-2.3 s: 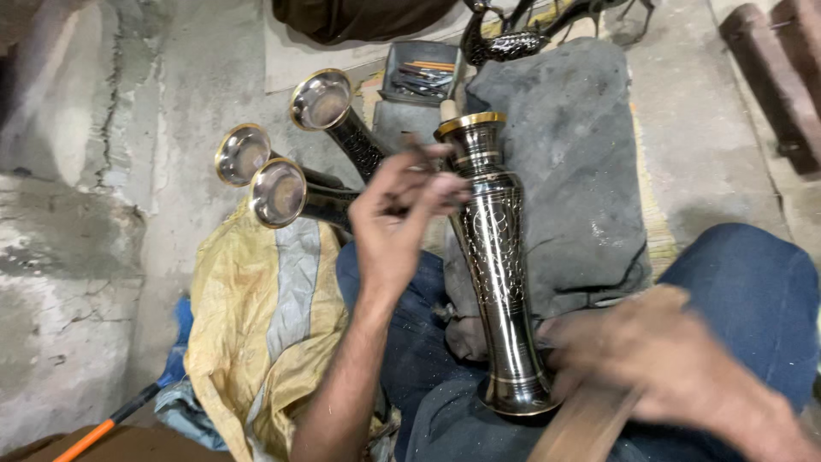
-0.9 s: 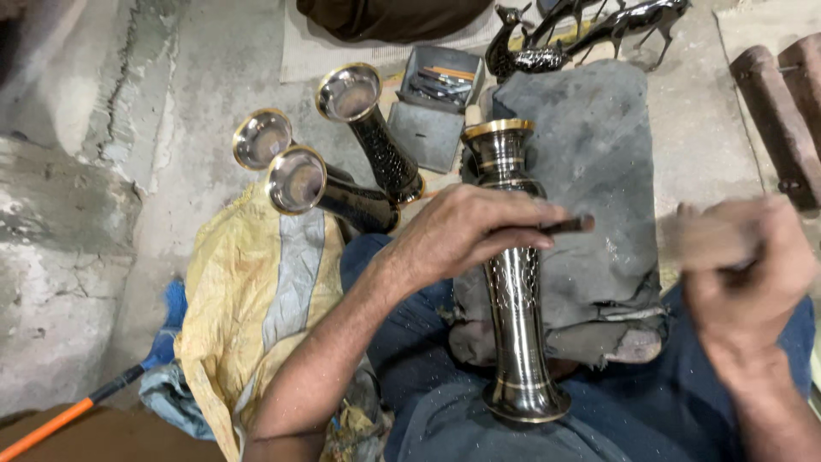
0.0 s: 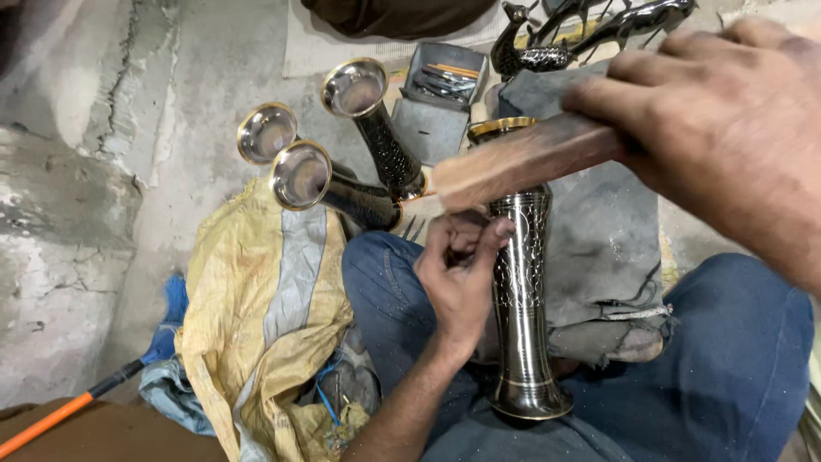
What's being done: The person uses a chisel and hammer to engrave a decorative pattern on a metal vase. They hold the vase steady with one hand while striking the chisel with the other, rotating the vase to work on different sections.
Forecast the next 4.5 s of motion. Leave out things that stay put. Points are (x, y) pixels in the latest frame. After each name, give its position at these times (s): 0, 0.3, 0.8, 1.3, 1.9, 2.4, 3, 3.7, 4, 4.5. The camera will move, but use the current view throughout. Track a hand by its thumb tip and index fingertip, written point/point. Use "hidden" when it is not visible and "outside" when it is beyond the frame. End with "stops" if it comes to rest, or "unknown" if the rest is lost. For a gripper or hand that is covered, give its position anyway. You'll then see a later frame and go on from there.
small metal chisel: (472, 222) (473, 221) (486, 216) (537, 202) (537, 199) (566, 241) (536, 207) (520, 193) (500, 199) (480, 214)
wooden block mallet: (597, 139) (573, 148) (620, 144) (667, 169) (670, 238) (740, 251) (675, 197) (633, 146) (615, 135) (597, 139)
left hand: (501, 223)/(481, 225) (495, 228)/(476, 220) (514, 226)/(498, 206) (539, 232)/(537, 188) (537, 225)/(546, 193) (544, 256)/(573, 234) (529, 233)/(537, 194) (526, 218)/(516, 180) (514, 217)/(492, 186) (499, 222)/(481, 222)
right hand: (605, 130)/(590, 88) (596, 151)/(572, 103) (636, 143)/(641, 110) (657, 211)/(682, 185) (653, 253)/(684, 215) (668, 234)/(699, 231) (664, 209)/(696, 192) (647, 152)/(657, 114) (613, 146)/(640, 118) (598, 146)/(587, 88)

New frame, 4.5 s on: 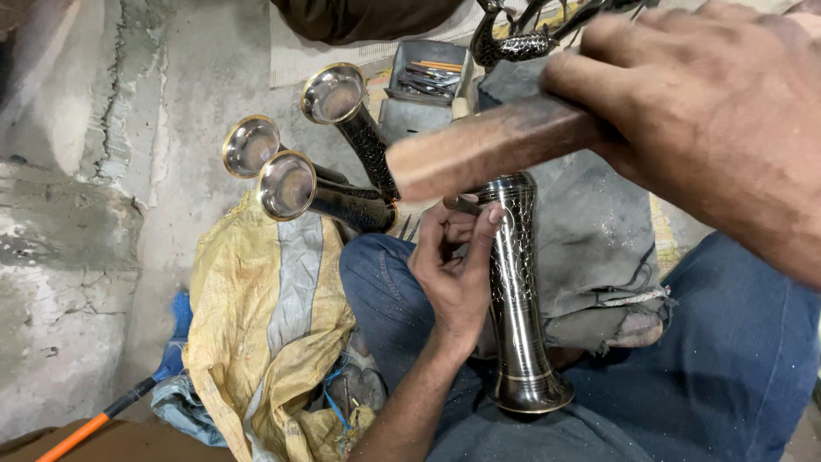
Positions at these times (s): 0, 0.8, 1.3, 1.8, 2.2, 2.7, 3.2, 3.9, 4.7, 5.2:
small metal chisel: (471, 208) (474, 218) (489, 195) (513, 188) (524, 186) (544, 194) (559, 231) (523, 184) (470, 199) (482, 193)
wooden block mallet: (577, 124) (580, 145) (624, 117) (624, 144) (634, 165) (652, 204) (688, 242) (648, 165) (579, 129) (572, 159)
left hand: (490, 215)/(472, 216) (495, 220)/(470, 211) (502, 215)/(486, 185) (517, 212)/(504, 178) (526, 216)/(519, 174) (532, 222)/(553, 191) (538, 246)/(569, 220) (526, 205)/(530, 169) (481, 205)/(464, 201) (486, 221)/(470, 217)
right hand: (579, 131)/(562, 74) (610, 135)/(580, 88) (618, 138)/(637, 93) (631, 154)/(651, 117) (633, 192)/(653, 167) (644, 224)/(669, 181) (651, 215)/(675, 224) (651, 180)/(679, 155) (611, 120)/(614, 100) (597, 153)/(578, 100)

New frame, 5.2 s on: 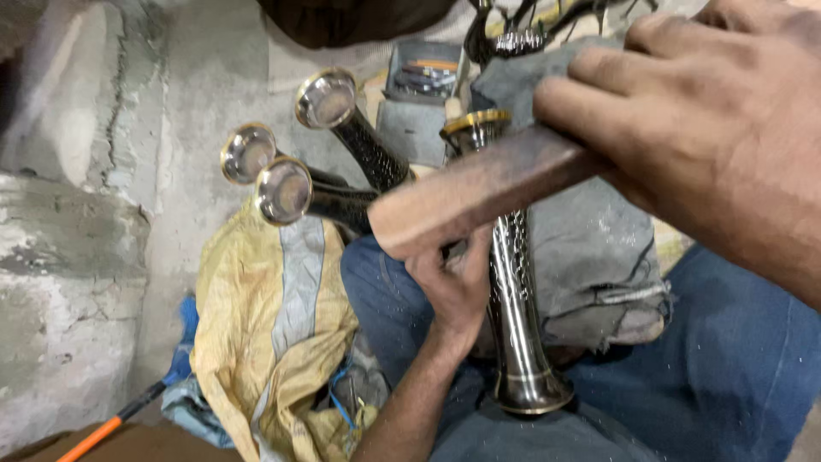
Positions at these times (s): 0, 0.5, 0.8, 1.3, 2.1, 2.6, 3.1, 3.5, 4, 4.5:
small metal chisel: (478, 192) (490, 185) (504, 169) (511, 167) (552, 208) (524, 174) (490, 163) (460, 187) (463, 214) (432, 173)
wooden block mallet: (564, 157) (608, 115) (629, 100) (666, 157) (714, 205) (646, 144) (621, 77) (545, 99) (546, 137) (537, 167)
left hand: (484, 220)/(468, 216) (502, 197)/(477, 174) (513, 197)/(493, 162) (515, 195)/(519, 159) (534, 226)/(557, 198) (521, 201)/(526, 160) (499, 191)/(481, 153) (478, 196)/(454, 176) (478, 212)/(456, 218) (449, 185)/(433, 146)
right hand: (589, 149)/(568, 97) (620, 111)/(631, 78) (634, 128)/(649, 86) (640, 177)/(661, 135) (654, 188)/(693, 192) (649, 154)/(673, 127) (625, 109)/(648, 76) (566, 89)/(563, 59) (577, 134)/(535, 100) (507, 210)/(528, 136)

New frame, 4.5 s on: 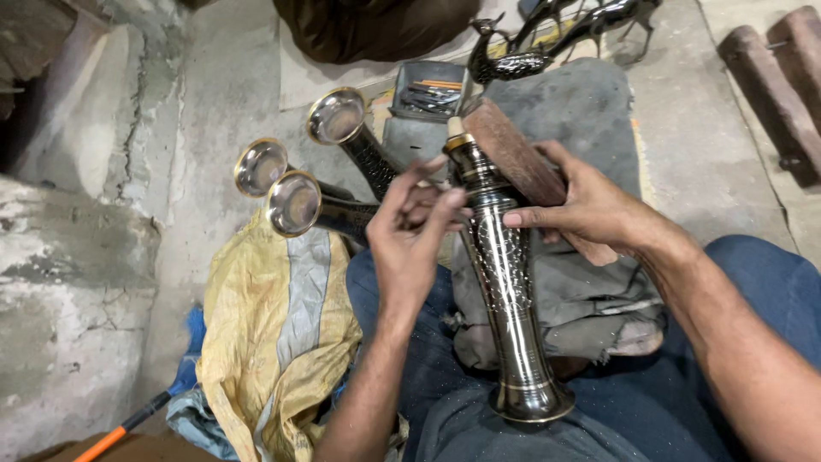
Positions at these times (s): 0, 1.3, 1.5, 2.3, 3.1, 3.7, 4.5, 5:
small metal chisel: (436, 187) (560, 206) (562, 219) (547, 187) (471, 192) (494, 178) (542, 199) (547, 209)
wooden block mallet: (539, 182) (654, 248) (653, 255) (659, 200) (580, 124) (629, 130) (684, 189) (658, 222)
left hand: (452, 199)/(436, 162) (553, 230)/(575, 194) (546, 236)/(576, 210) (539, 212)/(553, 169) (486, 200)/(464, 190) (500, 194)/(485, 164) (540, 222)/(555, 182) (542, 232)/(562, 203)
right hand: (510, 224)/(530, 152) (650, 270)/(671, 247) (650, 274)/(676, 263) (652, 215)/(678, 190) (582, 125)/(599, 89) (641, 146)/(655, 113) (655, 211)/(698, 199) (658, 234)/(682, 216)

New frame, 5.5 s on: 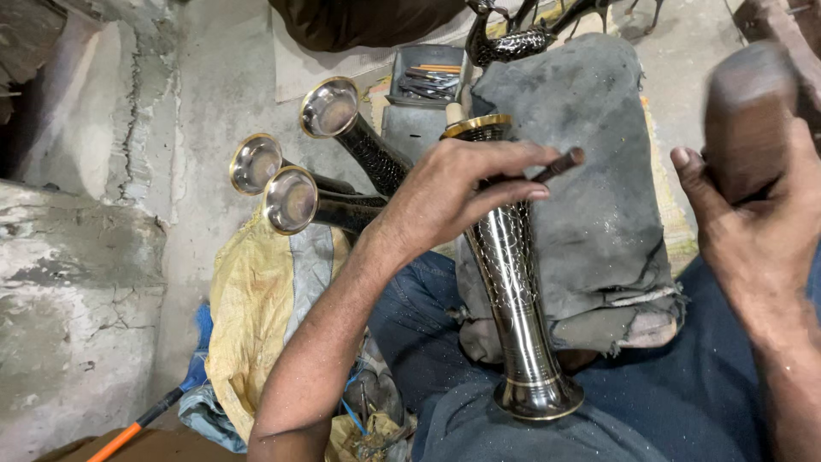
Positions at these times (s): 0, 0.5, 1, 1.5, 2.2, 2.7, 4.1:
small metal chisel: (544, 175) (544, 170) (503, 160) (504, 159) (478, 172) (462, 195) (504, 180)
wooden block mallet: (750, 148) (715, 133) (647, 114) (632, 85) (605, 78) (601, 68) (553, 139)
left hand: (540, 201)/(553, 159) (539, 197)/(545, 152) (507, 184)/(498, 143) (512, 187)/(496, 145) (494, 184)/(470, 159) (484, 196)/(461, 191) (511, 209)/(504, 172)
right hand: (678, 165)/(732, 141) (664, 173)/(705, 147) (640, 135)/(667, 86) (634, 124)/(645, 77) (598, 86)/(594, 42) (578, 94)/(538, 52) (534, 176)/(559, 110)

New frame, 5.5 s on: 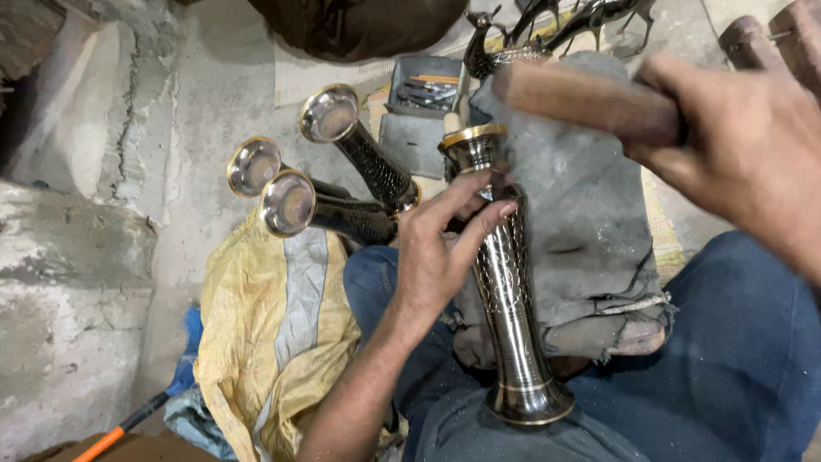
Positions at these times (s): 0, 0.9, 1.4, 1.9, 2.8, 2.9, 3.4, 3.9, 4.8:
small metal chisel: (498, 187) hidden hidden (410, 250) (428, 256) stops
wooden block mallet: (635, 113) (590, 157) (575, 178) (634, 240) (599, 391) (595, 397) (592, 404) (572, 411) (591, 384)
tall engraved metal vase: (504, 273) (504, 273) (504, 273) (504, 273) (507, 248) (506, 248) (503, 248) (496, 251) (503, 244)
left hand: (504, 214)/(486, 177) (473, 245)/(442, 230) (478, 243)/(451, 231) (419, 246)/(411, 240) (434, 251)/(428, 245) stops
right hand: (631, 147)/(644, 112) (576, 144)/(573, 129) (558, 175)/(553, 150) (644, 280)/(646, 234) (603, 404)/(588, 354) (598, 406)/(587, 361) (593, 402)/(582, 364) (566, 409)/(540, 373) (601, 401)/(589, 353)

